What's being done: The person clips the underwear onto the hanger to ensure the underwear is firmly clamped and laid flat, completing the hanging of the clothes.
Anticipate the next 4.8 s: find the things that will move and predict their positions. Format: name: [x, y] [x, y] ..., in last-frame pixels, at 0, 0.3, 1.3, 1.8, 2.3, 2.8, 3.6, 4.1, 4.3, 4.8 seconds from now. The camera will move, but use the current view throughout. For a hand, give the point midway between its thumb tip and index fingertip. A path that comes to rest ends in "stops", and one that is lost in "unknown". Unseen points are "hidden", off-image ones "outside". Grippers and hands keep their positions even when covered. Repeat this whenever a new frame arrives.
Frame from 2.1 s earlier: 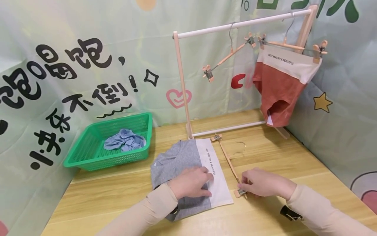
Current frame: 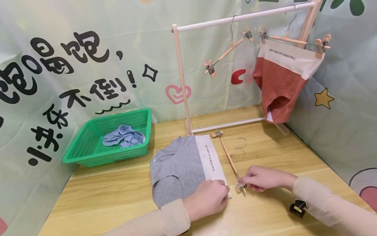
gray underwear with white waistband: [187, 170] [188, 170] [187, 170] [188, 169] [188, 169] [188, 170] [193, 178] stops
left hand: [228, 199] [228, 198] [226, 196] [228, 196] [228, 197] [228, 198] [205, 148] [210, 136] stops
right hand: [252, 188] [250, 185] [247, 186] [245, 187] [243, 189] [244, 192] [245, 167] [235, 139] [232, 139] [228, 137]

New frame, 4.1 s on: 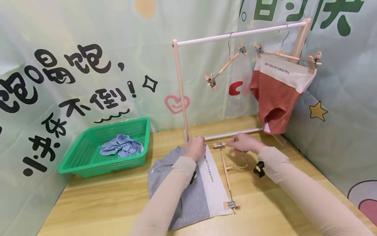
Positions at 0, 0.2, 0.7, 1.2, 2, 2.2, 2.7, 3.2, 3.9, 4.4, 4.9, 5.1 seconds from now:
right hand: [233, 148] [230, 148] [226, 147] [222, 144] [226, 138] [226, 138] [225, 138] [223, 137] [220, 139] [220, 141] [219, 145] [218, 146]

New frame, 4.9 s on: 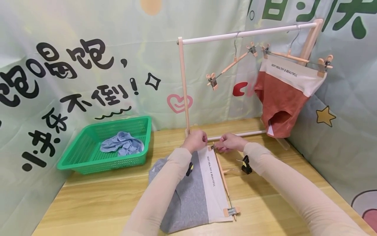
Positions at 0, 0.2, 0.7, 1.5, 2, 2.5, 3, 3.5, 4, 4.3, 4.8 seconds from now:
gray underwear with white waistband: [191, 190] [191, 191] [191, 191] [191, 191] [190, 190] [193, 188] [199, 186] [213, 181] [231, 172] [240, 161] [257, 138]
wooden clip hanger: [222, 174] [222, 173] [222, 175] [222, 176] [223, 177] [224, 173] [227, 163] [236, 151] [247, 137] [254, 125] [264, 105]
left hand: [209, 144] [208, 145] [203, 156] [200, 170] [191, 131] [187, 114] [187, 108] [191, 108] stops
right hand: [221, 147] [220, 147] [221, 147] [234, 189] [230, 194] [230, 184] [233, 175] [244, 166] [258, 153] [266, 141] [275, 117]

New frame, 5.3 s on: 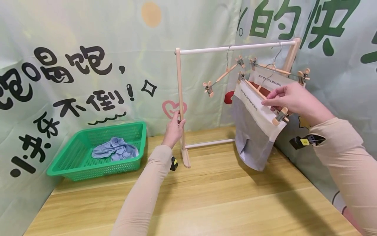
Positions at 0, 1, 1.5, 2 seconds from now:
gray underwear with white waistband: [256, 125] [258, 111] [252, 107] hidden
wooden clip hanger: [259, 92] [263, 75] [258, 71] hidden
right hand: [267, 103] [272, 84] [267, 79] unknown

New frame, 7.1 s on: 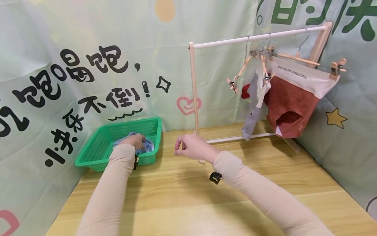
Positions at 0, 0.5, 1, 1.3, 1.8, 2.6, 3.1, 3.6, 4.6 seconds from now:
light blue underwear: [140, 146] [132, 140] [132, 140] [132, 140] [141, 146] [136, 138] [143, 131] [147, 121] [179, 131]
left hand: [148, 146] [152, 149] [152, 152] [149, 151] [145, 142] [138, 121] [138, 109] [141, 94] [164, 84]
right hand: [178, 154] [176, 162] [174, 166] [174, 166] [177, 164] [181, 162] [185, 160] [193, 156] [204, 146]

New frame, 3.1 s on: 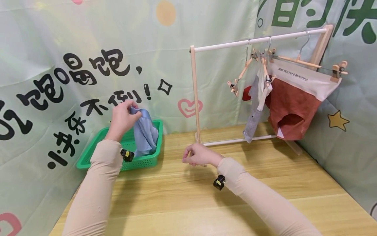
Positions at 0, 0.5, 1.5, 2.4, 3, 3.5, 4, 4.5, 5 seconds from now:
light blue underwear: [145, 133] [149, 123] [180, 134] [196, 176] [191, 171] [182, 169] [174, 174] [195, 189] [194, 188]
left hand: [140, 111] [143, 97] [165, 87] [173, 150] [157, 132] [150, 122] [166, 108] [197, 151] [183, 178]
right hand: [186, 162] [195, 158] [205, 148] [222, 171] [227, 171] [215, 182] [202, 195] [229, 199] [219, 217]

